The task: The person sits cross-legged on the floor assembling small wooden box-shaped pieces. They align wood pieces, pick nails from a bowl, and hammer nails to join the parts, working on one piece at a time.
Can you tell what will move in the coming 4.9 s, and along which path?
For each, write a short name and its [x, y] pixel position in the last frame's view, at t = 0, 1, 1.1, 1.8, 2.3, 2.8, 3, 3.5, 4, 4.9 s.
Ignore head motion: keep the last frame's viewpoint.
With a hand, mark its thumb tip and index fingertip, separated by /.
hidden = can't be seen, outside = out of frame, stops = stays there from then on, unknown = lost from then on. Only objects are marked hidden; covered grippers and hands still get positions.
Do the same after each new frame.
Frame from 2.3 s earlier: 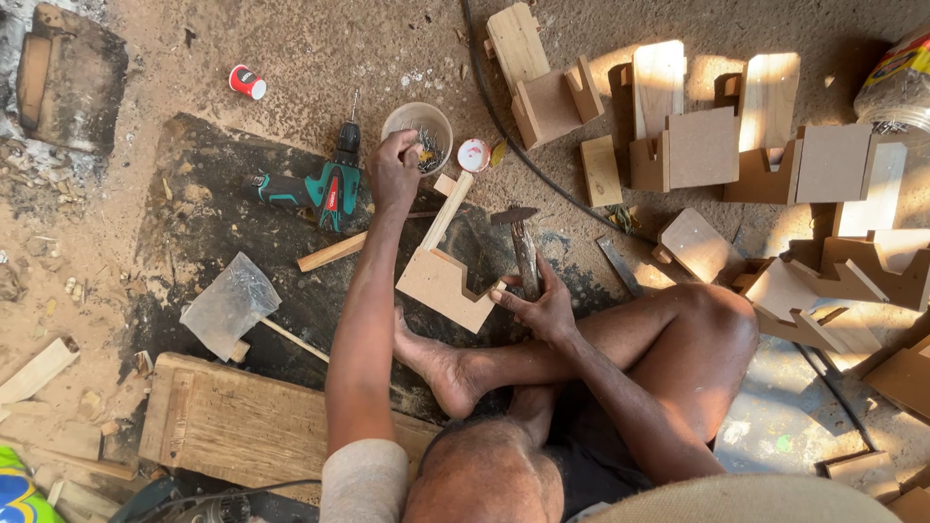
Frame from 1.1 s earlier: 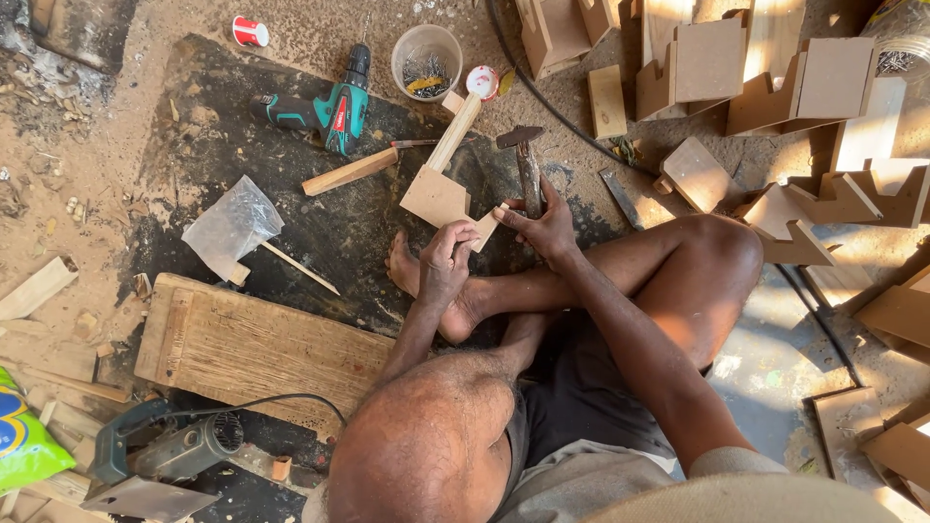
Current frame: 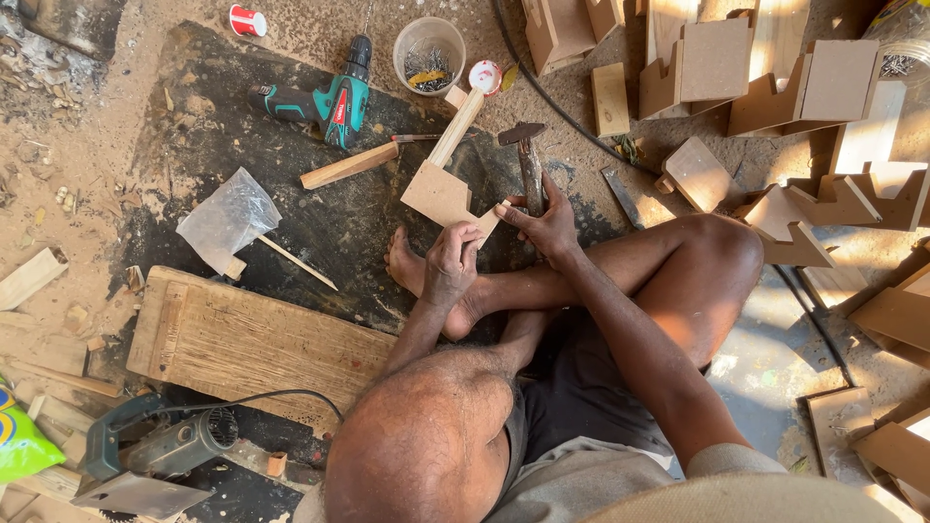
hammer: [530, 167] [517, 251] [517, 247] [522, 243] [518, 249] [529, 165] [521, 166] [525, 159] [526, 149] [533, 199]
left hand: [474, 239]/[471, 225] [479, 239]/[472, 224] [480, 240]/[471, 224] [481, 237]/[472, 226] [479, 238]/[470, 222] [473, 250]/[466, 213] [481, 252]/[479, 209] [477, 247]/[478, 200] stops
right hand: [499, 211]/[526, 173] [536, 280]/[530, 238] [536, 281]/[529, 239] [538, 281]/[533, 238] [540, 280]/[529, 239] [500, 213]/[552, 151] [491, 211]/[543, 148] [491, 204]/[544, 142] [493, 191]/[544, 135] [540, 232]/[557, 186]

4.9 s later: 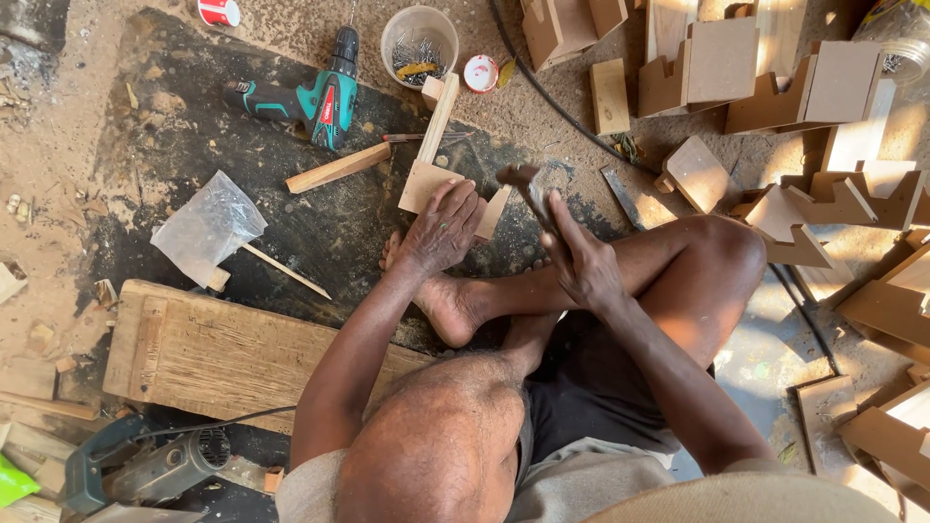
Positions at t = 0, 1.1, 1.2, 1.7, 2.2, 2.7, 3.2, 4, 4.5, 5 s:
hammer: [538, 203] [525, 236] [552, 246] [525, 237] [524, 240] [543, 220] [570, 195] stops
left hand: [476, 224]/[478, 198] [482, 227]/[481, 195] [485, 228]/[480, 195] [478, 222]/[479, 193] [475, 219]/[479, 193] [480, 225]/[481, 190] [415, 76]/[413, 60] [419, 46]/[423, 43] [430, 112]/[436, 102] [479, 203]/[480, 183]
right hand: [545, 236]/[562, 190] [550, 271]/[548, 232] [551, 269]/[554, 233] [555, 270]/[542, 232] [549, 268]/[545, 228] [553, 254]/[565, 208] [570, 228]/[597, 186] [565, 226]/[588, 187] [568, 224]/[589, 184] [573, 228]/[593, 185]

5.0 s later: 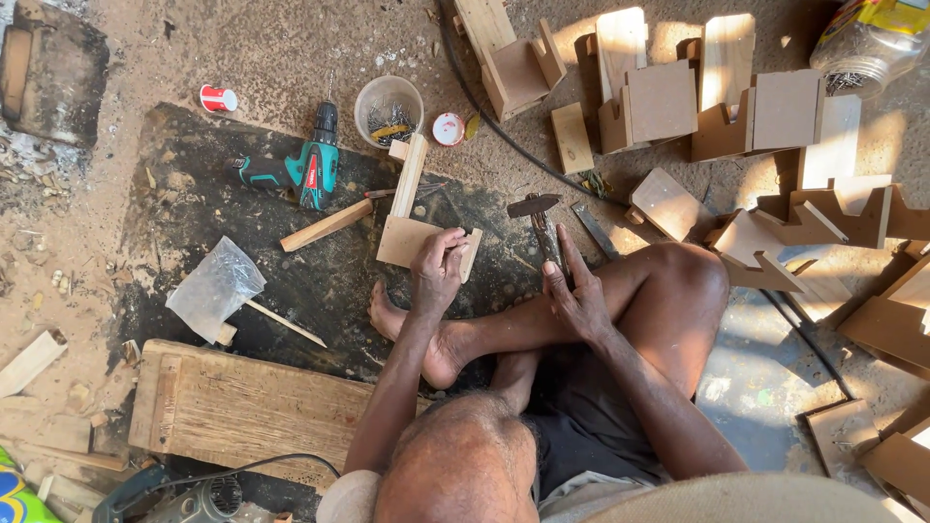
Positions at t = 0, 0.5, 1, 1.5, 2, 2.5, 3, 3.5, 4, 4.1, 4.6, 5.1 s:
hammer: [546, 240] [544, 238] [530, 248] [504, 261] [503, 262] [512, 254] [510, 256] [510, 255] [510, 254] [515, 251] [506, 260] [518, 258]
left hand: [459, 248]/[457, 230] [460, 246]/[458, 230] [467, 248]/[460, 236] [471, 251]/[462, 237] [472, 249]/[461, 236] [482, 259]/[457, 225] stops
right hand: [548, 268]/[565, 225] [547, 268]/[564, 225] [539, 277]/[551, 233] [524, 291]/[517, 251] [526, 290]/[519, 253] [531, 287]/[527, 243] stops

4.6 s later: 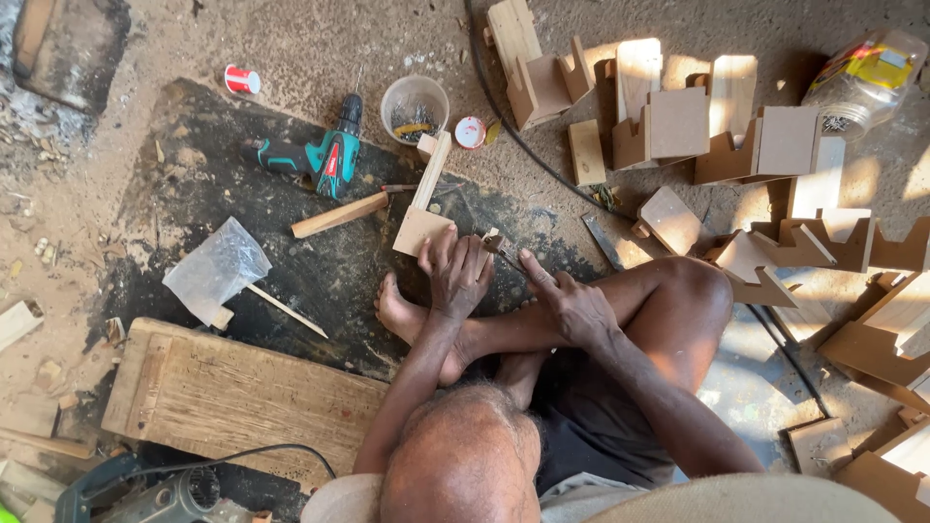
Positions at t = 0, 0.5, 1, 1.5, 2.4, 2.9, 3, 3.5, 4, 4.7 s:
hammer: [516, 264] [531, 262] [520, 254] [515, 256] [519, 256] [548, 239] [546, 237] [535, 239] [535, 241] [531, 245]
wooden box holder with pale front: [430, 222] [428, 223] [426, 218] [427, 216] [428, 217] [432, 211] [430, 205] [356, 78] outside outside
plastic bowl of nails: [414, 110] [414, 110] [414, 110] [414, 110] [414, 110] [414, 110] [414, 110] [414, 110] [414, 110] [400, 95]
left hand: [489, 254]/[476, 236] [489, 256]/[474, 234] [488, 256]/[474, 237] [488, 256]/[475, 238] [487, 255]/[474, 237] [466, 247]/[454, 227] [421, 222]/[421, 212] [317, 73]/[326, 65] outside [395, 114]/[401, 110]
right hand: [537, 293]/[535, 256] [536, 293]/[541, 252] [537, 290]/[532, 251] [542, 291]/[535, 250] [539, 291]/[534, 249] [550, 269]/[580, 224] [546, 268]/[567, 231] [537, 265]/[550, 243] stops

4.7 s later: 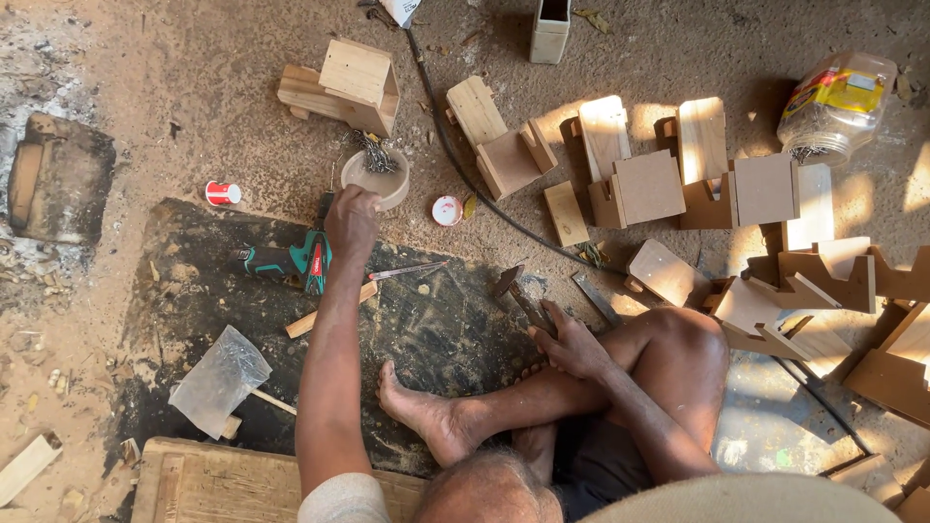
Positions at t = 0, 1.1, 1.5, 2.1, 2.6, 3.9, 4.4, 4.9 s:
hammer: [527, 305] [531, 300] [539, 302] [530, 326] stops
plastic bowl of nails: [376, 177] [405, 232] stops
wooden box holder with notched sides: [500, 138] [500, 138] [497, 139] [497, 190] [443, 351] [426, 361] stops
small brown MDF panel: [511, 160] [511, 160] [509, 162] [515, 212] [467, 344] [471, 338] [427, 333] [426, 339]
left hand: [374, 199]/[379, 194] [458, 236]/[431, 201] [512, 197]/[472, 127] [516, 257]/[470, 205] [493, 372]/[435, 352] [451, 337]/[445, 326] [410, 343]/[402, 329] [409, 352]/[402, 338]
right hand: [531, 331]/[545, 300] [529, 331]/[544, 299] [526, 333]/[542, 299] [532, 314]/[547, 284] [511, 347]/[514, 319] [484, 375]/[487, 320] [479, 257]/[483, 223] [443, 234]/[446, 198]

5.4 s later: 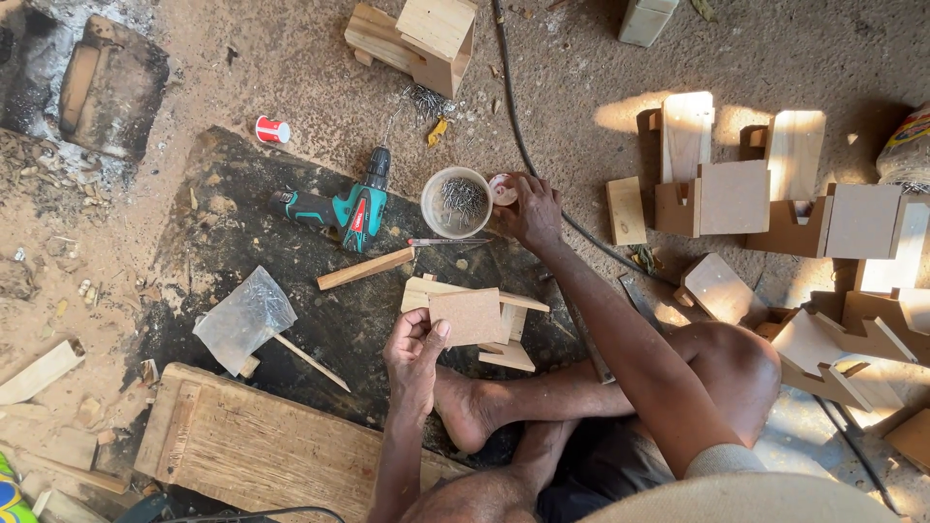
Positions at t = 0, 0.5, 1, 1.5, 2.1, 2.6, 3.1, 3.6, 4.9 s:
small brown MDF panel: [465, 317] [469, 299] [504, 301] [511, 304] [502, 307] [514, 310] [514, 308] [511, 307] [483, 299]
left hand: [444, 326]/[437, 310] [454, 321]/[440, 307] [487, 334]/[467, 329] [492, 338]/[473, 334] [485, 339]/[470, 338] [491, 339]/[476, 340] [493, 341]/[479, 341] [491, 340]/[476, 339] [461, 319]/[468, 310]
right hand: [493, 212]/[503, 180] [524, 219]/[524, 196] [537, 352]/[534, 292] [529, 344]/[530, 289] [546, 309]/[544, 275] [541, 310]/[555, 265] [519, 349]/[535, 289] [503, 383]/[515, 308] [506, 375]/[538, 291]

